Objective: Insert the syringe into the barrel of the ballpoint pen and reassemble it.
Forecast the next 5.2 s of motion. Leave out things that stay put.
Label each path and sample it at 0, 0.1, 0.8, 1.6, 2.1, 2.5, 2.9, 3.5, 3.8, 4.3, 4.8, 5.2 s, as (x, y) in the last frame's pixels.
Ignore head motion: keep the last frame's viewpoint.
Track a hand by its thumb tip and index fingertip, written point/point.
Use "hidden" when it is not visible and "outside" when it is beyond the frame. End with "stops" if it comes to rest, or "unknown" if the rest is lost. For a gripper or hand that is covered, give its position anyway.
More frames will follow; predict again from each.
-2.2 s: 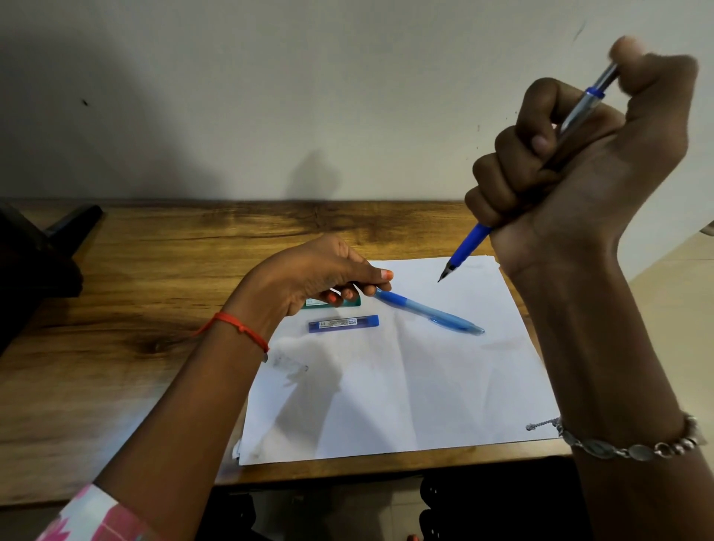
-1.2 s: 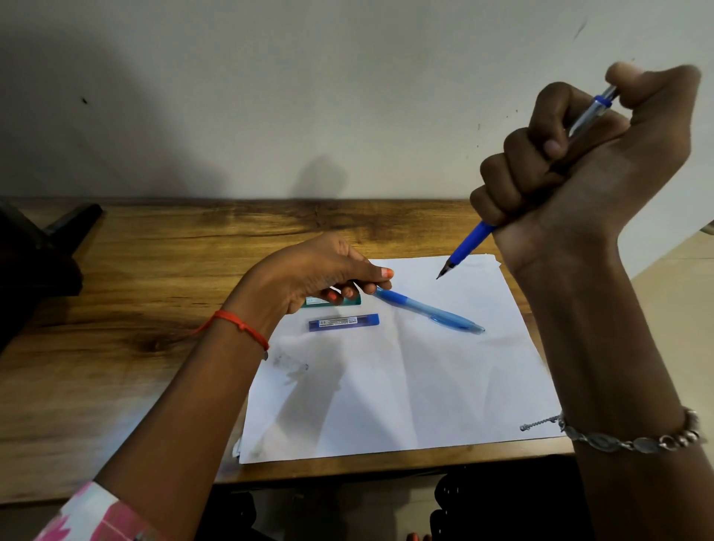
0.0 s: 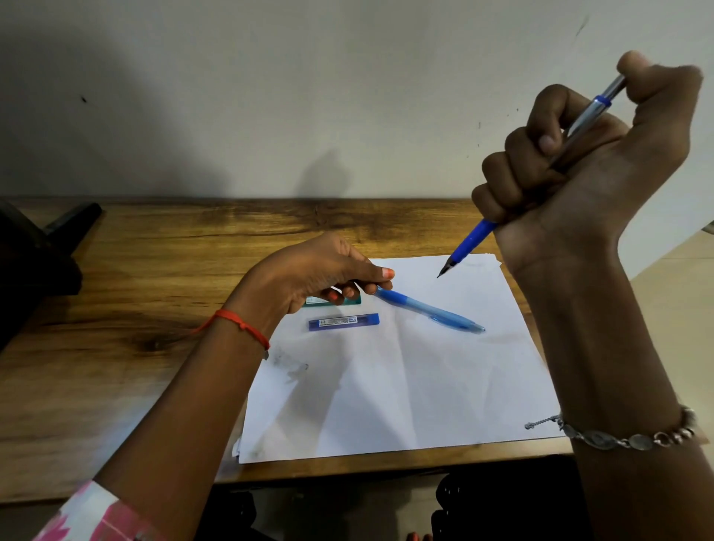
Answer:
blue and silver mechanical pencil: hidden hidden hidden hidden hidden hidden hidden hidden (509, 208) (502, 215) (499, 229) (498, 232)

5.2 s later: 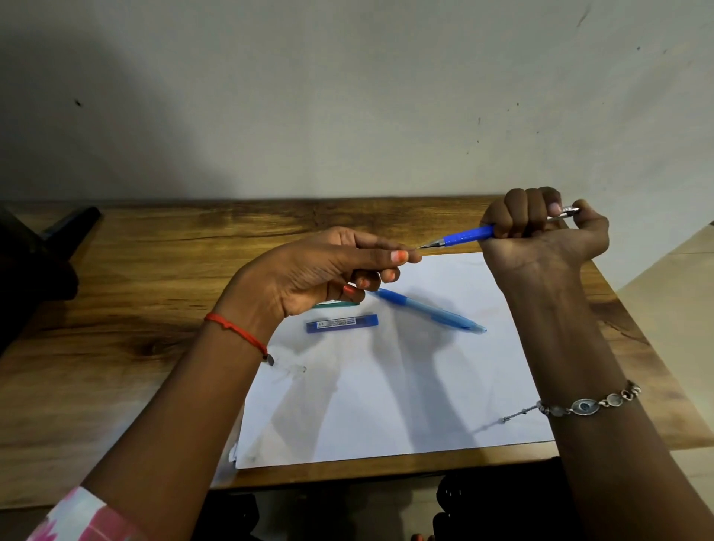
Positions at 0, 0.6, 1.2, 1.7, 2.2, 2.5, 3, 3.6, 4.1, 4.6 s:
blue and silver mechanical pencil: (500, 229) (495, 229) (497, 229) (487, 215) (453, 214) (444, 247) (431, 268) (428, 274) (425, 276) (423, 276)
left hand: (404, 264)/(421, 273) (402, 263)/(420, 271) (405, 262)/(420, 272) (398, 234)/(415, 241) (375, 223)/(384, 227) (377, 238)/(381, 248) (371, 255)/(370, 254) (371, 258)/(367, 251) (363, 254)/(360, 246) (339, 272)/(340, 265)
right hand: (566, 203)/(551, 217) (567, 201)/(549, 218) (568, 201)/(550, 218) (554, 189)/(539, 199) (511, 203)/(477, 207) (475, 264)/(468, 245) (462, 285)/(458, 264) (461, 289)/(456, 268) (455, 290)/(451, 267) (434, 267)/(435, 252)

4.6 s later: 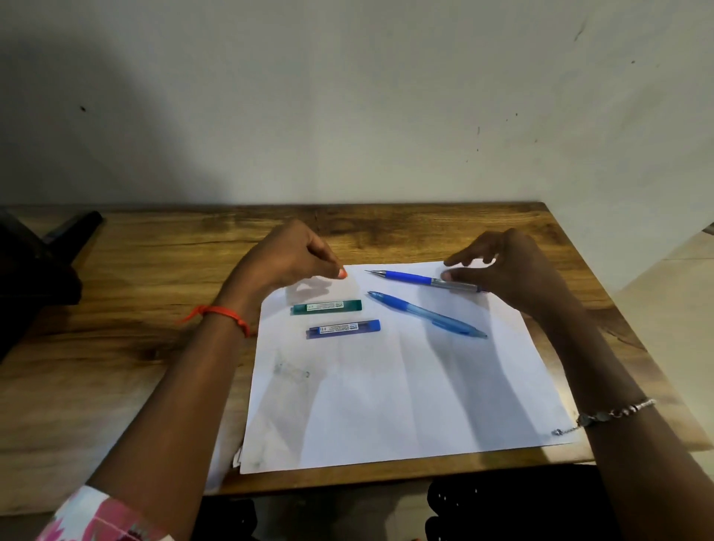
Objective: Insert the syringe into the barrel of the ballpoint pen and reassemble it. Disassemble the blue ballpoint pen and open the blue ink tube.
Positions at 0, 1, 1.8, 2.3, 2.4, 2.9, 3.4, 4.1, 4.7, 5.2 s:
green lead refill case: (326, 307) (353, 279) (420, 292) stops
translucent light blue pen: (426, 315) (426, 315) (426, 315) (426, 315) (426, 313) (416, 284) (398, 258) (385, 265) (392, 262) (395, 261)
left hand: (343, 276)/(344, 270) (330, 282)/(328, 276) (374, 277)/(374, 279) (371, 280)/(375, 280) (370, 283)/(374, 282) (415, 303)/(404, 275) (393, 267)/(385, 256) (398, 280)/(409, 261) (403, 272)/(410, 255) (407, 270)/(413, 259)
right hand: (437, 272)/(438, 257) (389, 277)/(384, 265) (445, 301)/(442, 283) (435, 307)/(436, 295) (431, 312)/(436, 299) (429, 301)/(427, 293) (432, 277)/(429, 255) (441, 262)/(431, 250) (443, 260)/(439, 250) (446, 258)/(442, 248)

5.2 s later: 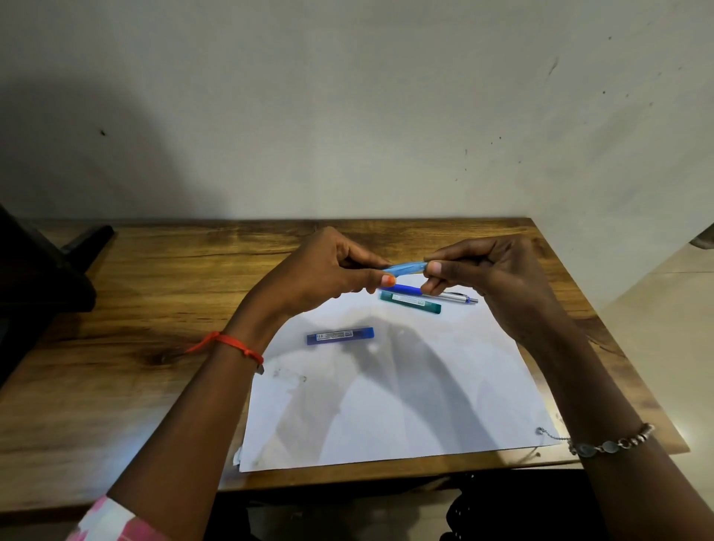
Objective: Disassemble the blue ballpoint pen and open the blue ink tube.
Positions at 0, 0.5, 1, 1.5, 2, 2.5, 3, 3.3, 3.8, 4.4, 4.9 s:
translucent light blue pen: (385, 272) (385, 273) (379, 277) (365, 294) (383, 290) (364, 294) (366, 297) (351, 299) (350, 303) (353, 313) (374, 347)
small translucent blue pen cap: hidden hidden hidden hidden (422, 247) hidden hidden hidden hidden (426, 345) (431, 347)
tiny white eraser plug: hidden hidden hidden hidden hidden (402, 257) (407, 259) (455, 239) hidden hidden hidden
left hand: (395, 281)/(400, 271) (397, 267)/(398, 292) (392, 259)/(391, 294) (396, 253)/(413, 269) (413, 252)/(408, 273) (394, 260)/(391, 279) (399, 262)/(398, 279) (384, 265)/(385, 283) (388, 279)/(381, 295) (394, 292)/(387, 307) (419, 343)/(411, 338)
right hand: (430, 269)/(426, 261) (430, 267)/(427, 259) (429, 262)/(427, 257) (418, 253)/(404, 248) (428, 237)/(417, 241) (430, 260)/(416, 248) (410, 261)/(402, 262) (457, 240)/(453, 241) (413, 336)/(400, 333) (430, 354)/(416, 338) (431, 361)/(423, 339)

